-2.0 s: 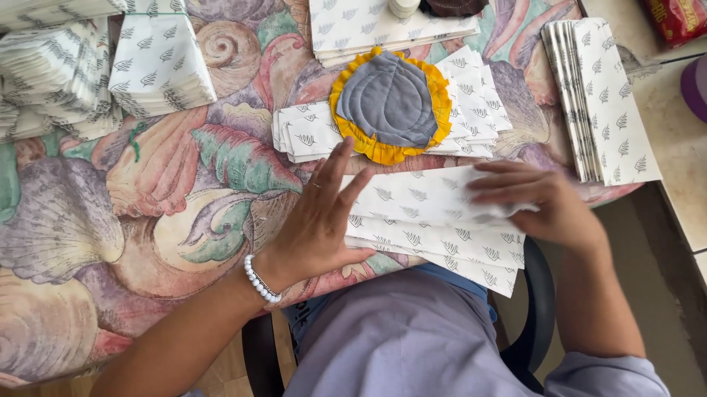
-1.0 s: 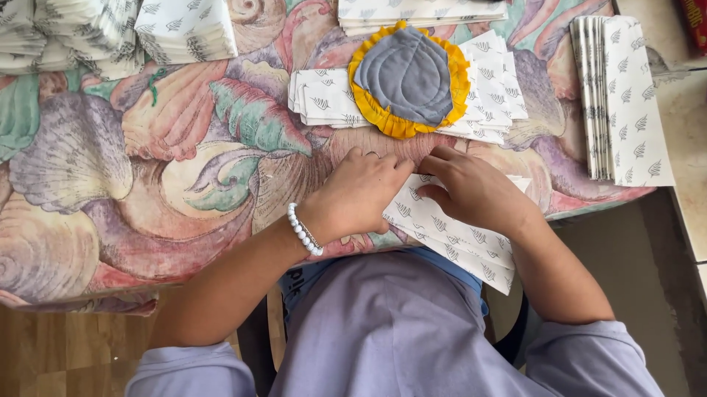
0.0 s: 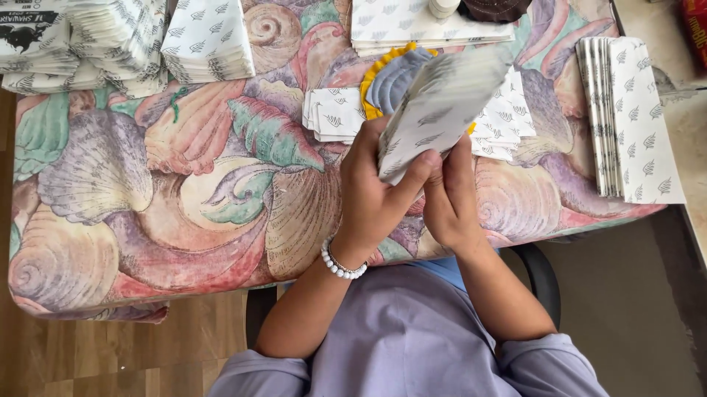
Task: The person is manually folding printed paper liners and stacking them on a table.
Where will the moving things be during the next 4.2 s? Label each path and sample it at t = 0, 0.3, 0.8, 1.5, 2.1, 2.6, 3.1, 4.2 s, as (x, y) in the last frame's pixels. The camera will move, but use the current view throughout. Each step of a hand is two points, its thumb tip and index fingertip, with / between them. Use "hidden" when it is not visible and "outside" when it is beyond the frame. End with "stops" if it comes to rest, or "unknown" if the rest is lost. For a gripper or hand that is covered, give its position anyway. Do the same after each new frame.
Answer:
gray pot holder with yellow ruffle: (395, 82) (395, 82) (416, 79) (546, 80) (529, 103) stops
stack of leaf-printed paper liners: (442, 108) (443, 157) (350, 109) (357, 97) (361, 118) (372, 118) (385, 23) (394, 23)
left hand: (430, 156)/(403, 126) (428, 178)/(407, 148) (325, 81)/(329, 81) (327, 81)/(327, 82) (359, 133)/(355, 124) (357, 136)/(365, 126) (380, 12)/outside (411, 58)/outside
right hand: (438, 159)/(443, 118) (435, 180)/(439, 148) (426, 134)/(422, 109) (580, 95)/(573, 87) (392, 108)/(385, 80) (394, 119)/(400, 104) outside (405, 60)/(406, 16)

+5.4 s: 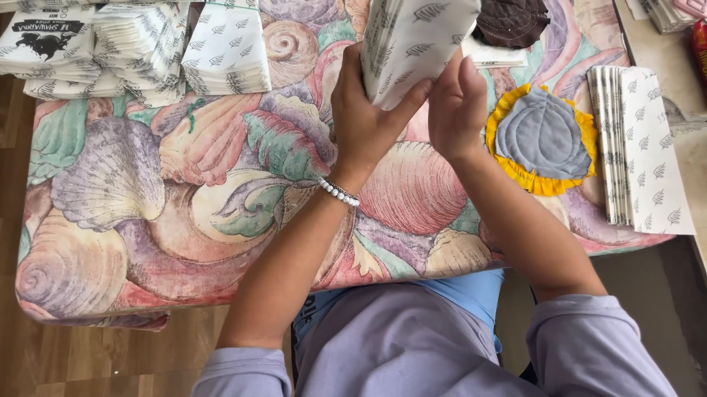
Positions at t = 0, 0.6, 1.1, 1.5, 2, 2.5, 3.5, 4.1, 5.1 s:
stack of leaf-printed paper liners: (414, 44) (416, 46) (392, 71) (412, 128) (402, 125) stops
left hand: (428, 84)/(380, 68) (398, 98)/(383, 89) (408, 105)/(388, 88) (392, 178)/(392, 86) (357, 164)/(371, 95) (336, 153)/(337, 118) (329, 158)/(340, 116) (337, 155)/(345, 116) (354, 168)/(372, 139)
right hand: (473, 66)/(432, 18) (418, 89)/(407, 75) (413, 81)/(402, 79) (416, 101)/(419, 109) (440, 157)/(412, 82) (459, 168)/(423, 66) (455, 164)/(424, 68) (455, 170)/(420, 78) (403, 149)/(394, 148)

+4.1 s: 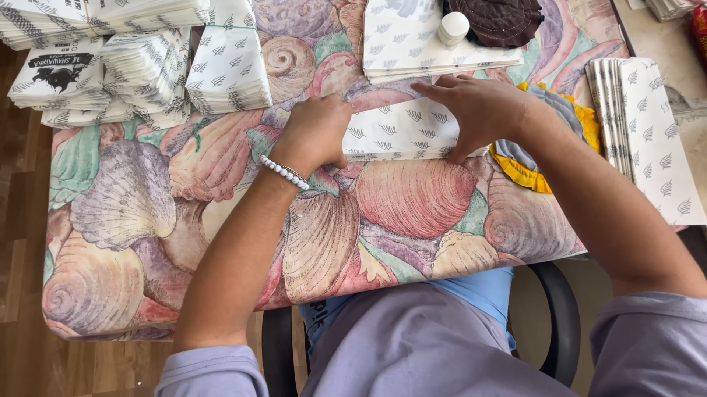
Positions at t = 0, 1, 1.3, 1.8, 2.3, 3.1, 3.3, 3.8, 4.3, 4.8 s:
stack of leaf-printed paper liners: (398, 130) (397, 128) (394, 128) (397, 129) (398, 129) (396, 132) (395, 130) (387, 144) (395, 143) (415, 34)
left hand: (339, 164)/(344, 126) (355, 177)/(372, 147) (352, 178)/(376, 149) (352, 179)/(379, 154) (359, 167)/(357, 148) (355, 167)/(373, 154) (355, 173)/(378, 158) (363, 172)/(374, 123) (367, 165)/(370, 93) (432, 77)/(396, 49)
right hand: (455, 173)/(415, 84) (403, 156)/(394, 155) (440, 155)/(424, 151) (458, 159)/(450, 158) (457, 151)/(457, 148) (473, 155)/(465, 156) (478, 161)/(471, 162) (393, 138)/(382, 115) (396, 126)/(390, 111) (423, 78)/(424, 40)

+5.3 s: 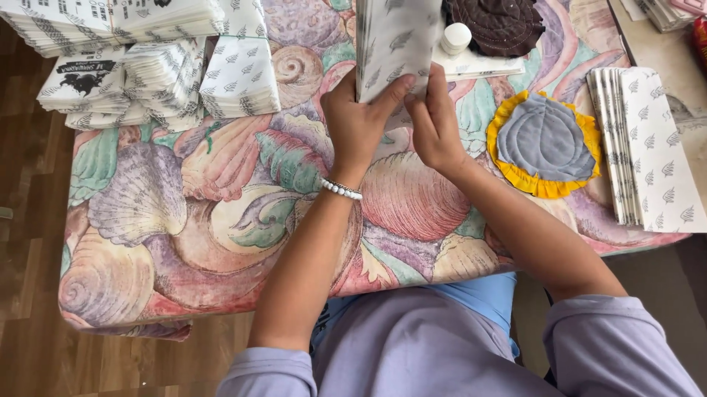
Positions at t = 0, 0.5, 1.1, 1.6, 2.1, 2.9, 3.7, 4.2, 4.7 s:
gray pot holder with yellow ruffle: (542, 143) (542, 143) (542, 143) (542, 143) (542, 143) (549, 139) (416, 122) stops
stack of leaf-printed paper liners: (395, 53) (396, 104) (414, 128) (413, 127) stops
small bunch of folded paper liners: hidden hidden hidden hidden hidden hidden (647, 137) (658, 127) (446, 208)
left hand: (406, 79)/(391, 75) (399, 170)/(364, 168) (362, 161)/(356, 125) (360, 158)/(367, 114) (360, 157)/(358, 118) (359, 156)/(353, 124) (359, 156)/(353, 124) (380, 154)/(376, 56) (388, 248)/(391, 204)
right hand: (415, 91)/(409, 73) (447, 102)/(415, 76) (451, 166)/(425, 80) (451, 161)/(423, 81) (500, 145)/(516, 86) (561, 131)/(560, 134) (590, 126)/(616, 126) (675, 133)/(658, 135) (441, 225)/(439, 197)

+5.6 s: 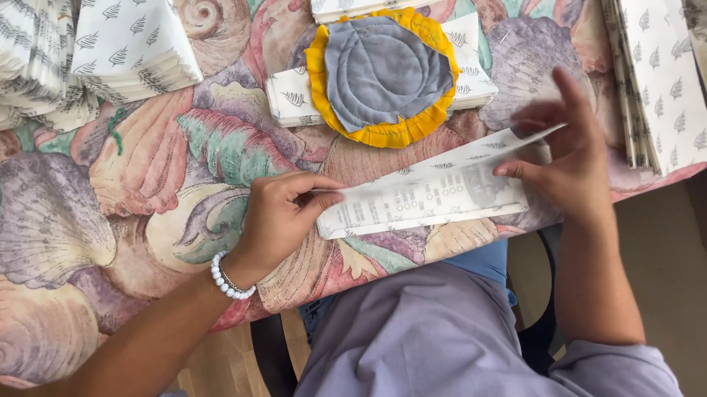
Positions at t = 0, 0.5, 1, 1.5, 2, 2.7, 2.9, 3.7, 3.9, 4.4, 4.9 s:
small bunch of folded paper liners: (431, 190) (456, 189) (520, 184) (584, 167) (424, 187) (405, 159) stops
small bunch of folded paper liners: hidden hidden hidden hidden (667, 79) (668, 50) outside (420, 212) (418, 204) (475, 195) (492, 191)
left hand: (345, 199)/(341, 189) (341, 206)/(329, 194) (358, 247)/(342, 181) (336, 207)/(345, 206) (367, 256)/(368, 198) (353, 221)/(366, 207) (359, 223)/(370, 214) (339, 197)/(342, 172) (343, 190)/(327, 169) (325, 184)/(337, 180) (363, 227)/(335, 143)
right hand: (502, 170)/(557, 75) (553, 152)/(574, 135) (645, 138)/(647, 127) (689, 146)/(704, 120) (533, 195)/(503, 178) (662, 113)/(674, 97) outside (480, 181)/(535, 81) (506, 195)/(558, 85) (596, 146)/(633, 142) (577, 150)/(585, 138)

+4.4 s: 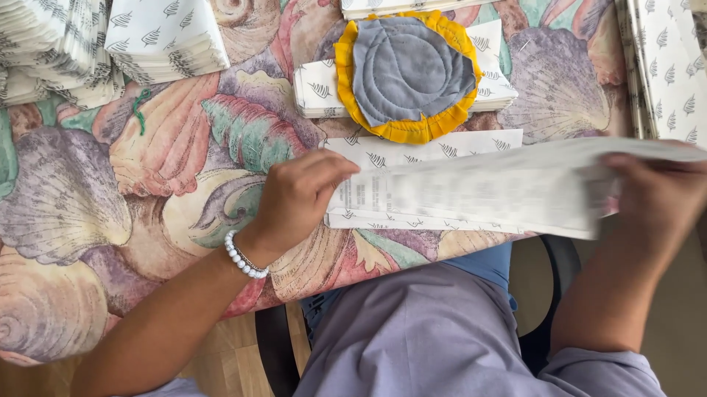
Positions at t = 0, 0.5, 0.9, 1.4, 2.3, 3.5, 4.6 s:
small bunch of folded paper liners: (492, 190) (505, 189) (527, 183) (497, 199) (472, 206) stops
small bunch of folded paper liners: hidden hidden hidden (679, 74) (671, 61) (436, 174) (534, 149)
left hand: (344, 174)/(357, 170) (381, 216)/(359, 133) (353, 176)/(355, 174) (377, 227)/(362, 203) (383, 215)/(387, 196) (367, 184)/(352, 165) (375, 204)/(360, 138)
right hand: (603, 154)/(639, 152) (586, 155)/(594, 145) (676, 159)/(668, 154) (609, 202)/(576, 171) (660, 108)/(681, 113) (521, 167)/(564, 64) (673, 138)/(678, 129)

